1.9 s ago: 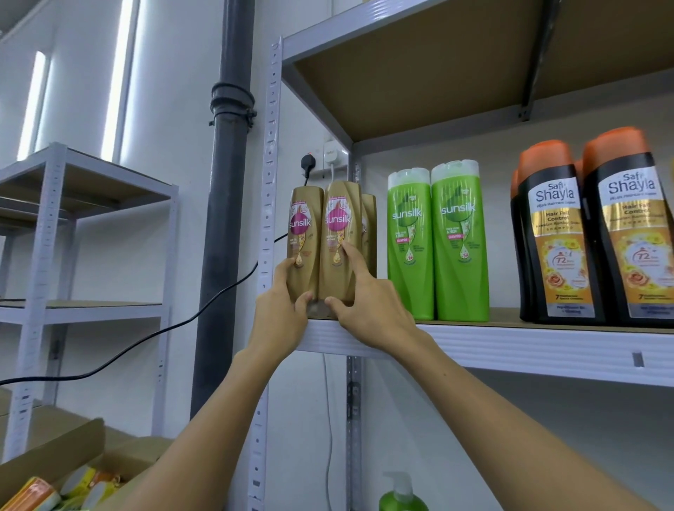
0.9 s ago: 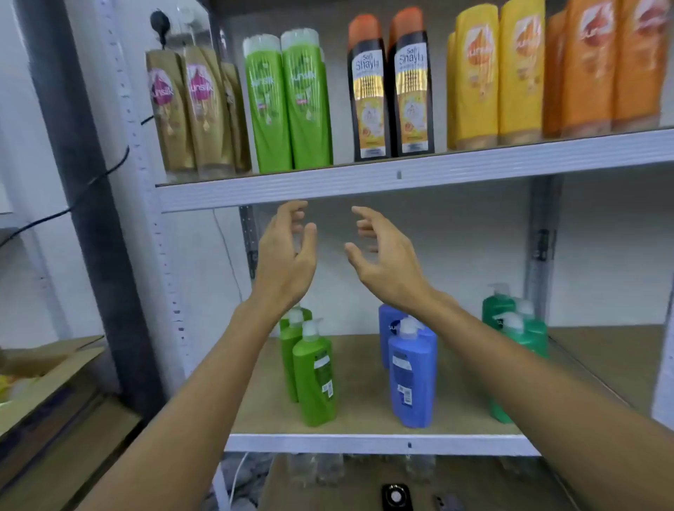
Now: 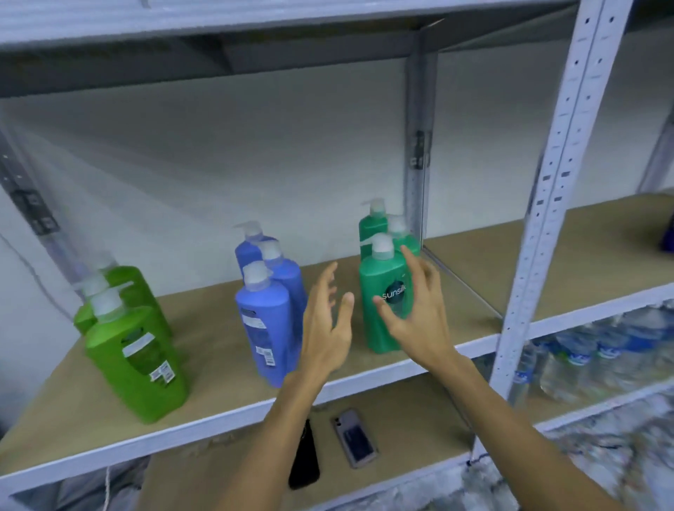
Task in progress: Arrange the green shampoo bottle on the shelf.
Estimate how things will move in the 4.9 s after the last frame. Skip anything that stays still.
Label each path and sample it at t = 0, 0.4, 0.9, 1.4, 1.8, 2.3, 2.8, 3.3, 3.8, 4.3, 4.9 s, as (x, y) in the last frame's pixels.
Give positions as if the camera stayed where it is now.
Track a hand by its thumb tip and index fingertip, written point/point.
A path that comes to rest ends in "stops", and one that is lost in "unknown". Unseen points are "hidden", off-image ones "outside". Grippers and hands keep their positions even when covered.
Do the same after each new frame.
dark green Sunsilk pump bottle: (384, 299) (384, 296) (412, 292) (446, 284) (446, 282) (441, 281) (438, 282) stops
dark green Sunsilk pump bottle: (405, 255) (405, 255) (405, 255) (406, 266) (400, 269) (393, 278) (388, 286) stops
left hand: (349, 295)/(336, 264) (349, 279)/(345, 255) (369, 273)/(365, 253) (394, 267)/(379, 242) (401, 272)/(374, 240) (396, 279)/(375, 247) (393, 285)/(374, 249) (398, 284)/(372, 247) (376, 248)/(357, 225) (370, 235)/(368, 235) (372, 235)/(369, 235)
right hand: (375, 298)/(403, 249) (373, 303)/(399, 256) (397, 300)/(426, 253) (433, 293)/(461, 250) (433, 292)/(460, 247) (430, 289)/(458, 245) (425, 288)/(452, 244) (424, 288)/(451, 245) (423, 243)/(451, 209) (415, 231)/(425, 223) (414, 229)/(426, 226)

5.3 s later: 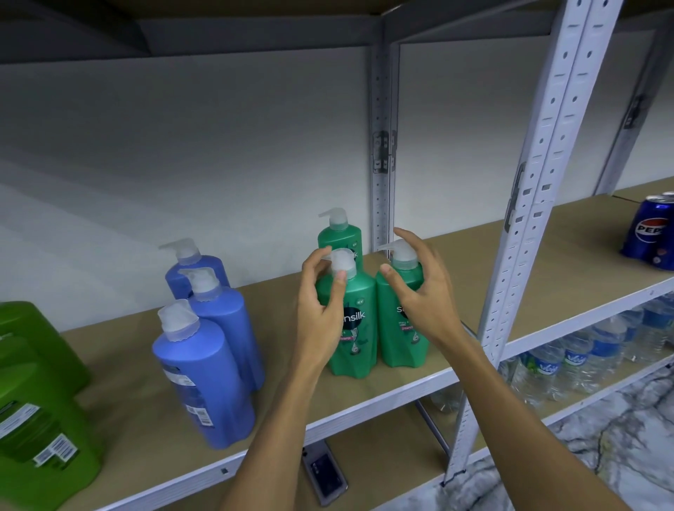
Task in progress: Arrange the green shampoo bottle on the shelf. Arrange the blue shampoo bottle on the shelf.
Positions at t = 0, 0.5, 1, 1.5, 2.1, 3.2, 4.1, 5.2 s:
dark green Sunsilk pump bottle: (402, 312) (406, 312) (406, 308) (406, 308) (405, 307) (379, 305) (369, 303) (371, 302)
dark green Sunsilk pump bottle: (350, 319) (348, 321) (352, 302) (353, 285) (353, 281) (344, 280) stops
left hand: (341, 273)/(330, 250) (347, 335)/(323, 279) (358, 315)/(329, 268) (360, 299)/(332, 256) (360, 294)/(334, 252) (319, 271)/(331, 256) (328, 273)/(332, 259) (111, 419)/(120, 374)
right hand: (384, 267)/(398, 229) (394, 317)/(422, 261) (398, 324)/(422, 262) (403, 326)/(424, 264) (403, 325)/(427, 261) (373, 321)/(398, 260) (364, 317)/(388, 258) (203, 380)/(230, 313)

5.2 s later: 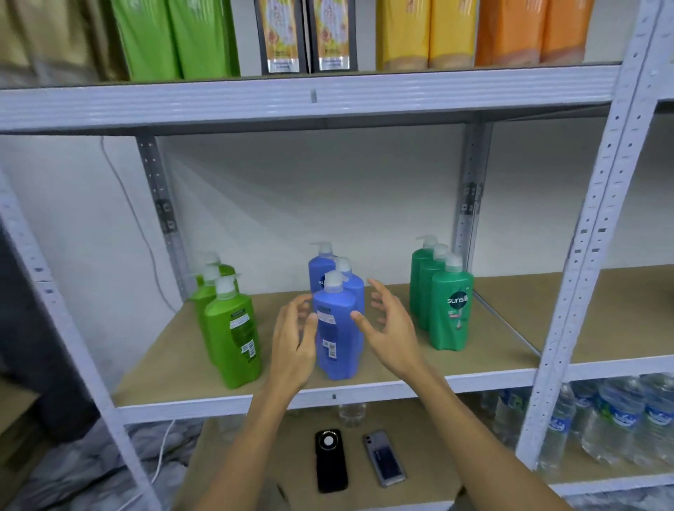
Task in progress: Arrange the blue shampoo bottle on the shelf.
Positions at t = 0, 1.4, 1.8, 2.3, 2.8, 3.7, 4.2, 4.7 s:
blue Sunsilk pump bottle: (336, 331) (372, 327) (385, 321) (384, 319) (382, 318) stops
blue Sunsilk pump bottle: (352, 293) (342, 304) (342, 306) (338, 310) stops
left hand: (315, 314)/(314, 296) (335, 301)/(328, 279) (344, 300)/(328, 278) (341, 309)/(325, 283) (339, 310)/(324, 284) (341, 316)/(323, 284) stops
right hand: (352, 312)/(368, 280) (363, 326)/(385, 291) (373, 319)/(396, 286) (375, 312)/(392, 285) (385, 304)/(392, 284) (377, 305)/(392, 284) stops

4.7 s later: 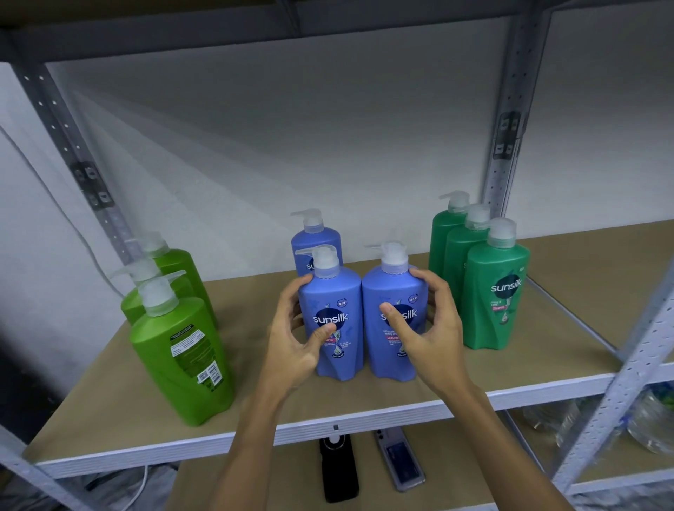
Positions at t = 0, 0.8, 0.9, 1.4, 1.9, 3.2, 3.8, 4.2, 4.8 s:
blue Sunsilk pump bottle: (332, 319) (332, 319) (331, 319) (332, 320) (332, 319) (332, 320) (321, 294) stops
left hand: (335, 323)/(310, 278) (334, 308)/(311, 281) (333, 300)/(311, 276) (322, 272)/(299, 248) (324, 273)/(306, 249) (333, 335)/(305, 278) (320, 308)/(293, 263) (320, 305)/(294, 261) (312, 298)/(289, 262)
right hand: (386, 306)/(412, 271) (385, 305)/(411, 272) (386, 302)/(412, 267) (358, 250)/(362, 241) (367, 247)/(368, 248) (386, 329)/(413, 271) (387, 332)/(413, 274) (389, 334)/(413, 273) (378, 336)/(402, 275)

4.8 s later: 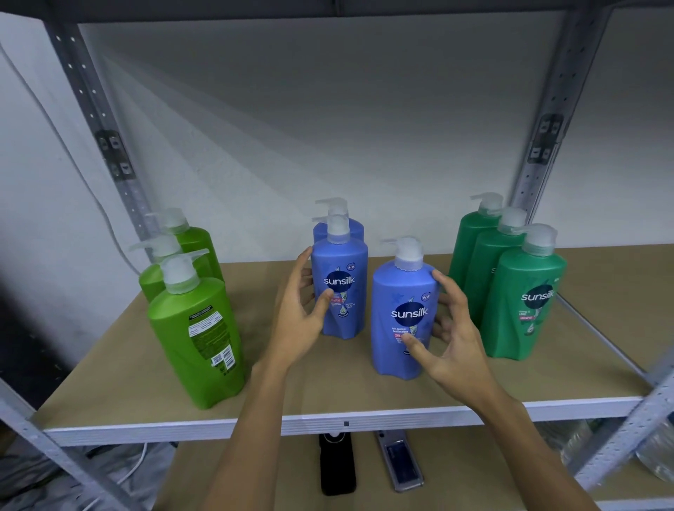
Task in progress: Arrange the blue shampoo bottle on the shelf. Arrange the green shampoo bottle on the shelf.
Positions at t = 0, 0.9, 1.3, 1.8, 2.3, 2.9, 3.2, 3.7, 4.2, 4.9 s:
blue Sunsilk pump bottle: (403, 316) (344, 315) (340, 312) stops
blue Sunsilk pump bottle: (340, 283) (338, 259) stops
lime green Sunsilk pump bottle: (197, 339) (197, 339) (197, 339) (197, 339) (197, 339) (197, 339) (197, 339) (195, 339) (205, 336) (218, 331)
lime green Sunsilk pump bottle: (163, 280) (163, 280) (163, 280) (163, 280) (163, 280) (163, 280) (163, 280) (163, 280) (163, 280) (172, 305)
left hand: (332, 289)/(312, 251) (293, 283)/(316, 269) (296, 286)/(319, 274) (302, 285)/(317, 275) (303, 292)/(314, 278) (250, 363)/(246, 314) (138, 372)/(134, 315) (82, 323)/(90, 282) (120, 301)/(128, 267) (165, 279)/(145, 231)
right hand: (400, 335)/(430, 274) (342, 336)/(370, 273) (338, 333)/(365, 271) (339, 332)/(364, 271) (342, 333)/(366, 271) (316, 365)/(323, 317) (224, 369)/(237, 301) (145, 320)/(190, 246) (160, 320)/(189, 245) (191, 309)/(191, 243)

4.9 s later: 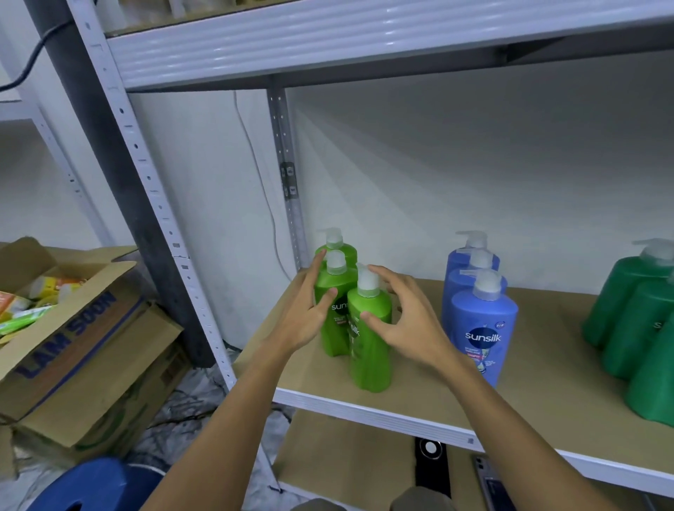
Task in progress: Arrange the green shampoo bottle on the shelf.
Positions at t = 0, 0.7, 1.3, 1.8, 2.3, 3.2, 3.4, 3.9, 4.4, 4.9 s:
lime green Sunsilk pump bottle: (370, 334) (380, 331) stops
lime green Sunsilk pump bottle: (336, 307) (338, 307) (326, 325) (328, 333) (328, 333) (328, 333) (329, 333) (324, 318) (324, 302) (327, 298)
left hand: (337, 286)/(326, 248) (339, 296)/(330, 251) (311, 311)/(317, 265) (316, 316)/(318, 269) (309, 273)/(310, 278) (328, 324)/(309, 276) (334, 345)/(311, 292) (325, 329)/(306, 282) (323, 310)/(312, 266) (322, 308)/(313, 265)
right hand: (361, 315)/(368, 264) (375, 312)/(373, 265) (380, 311)/(373, 264) (382, 311)/(374, 265) (356, 272)/(361, 273) (372, 323)/(391, 269) (375, 329)/(393, 278) (377, 335)/(394, 290) stops

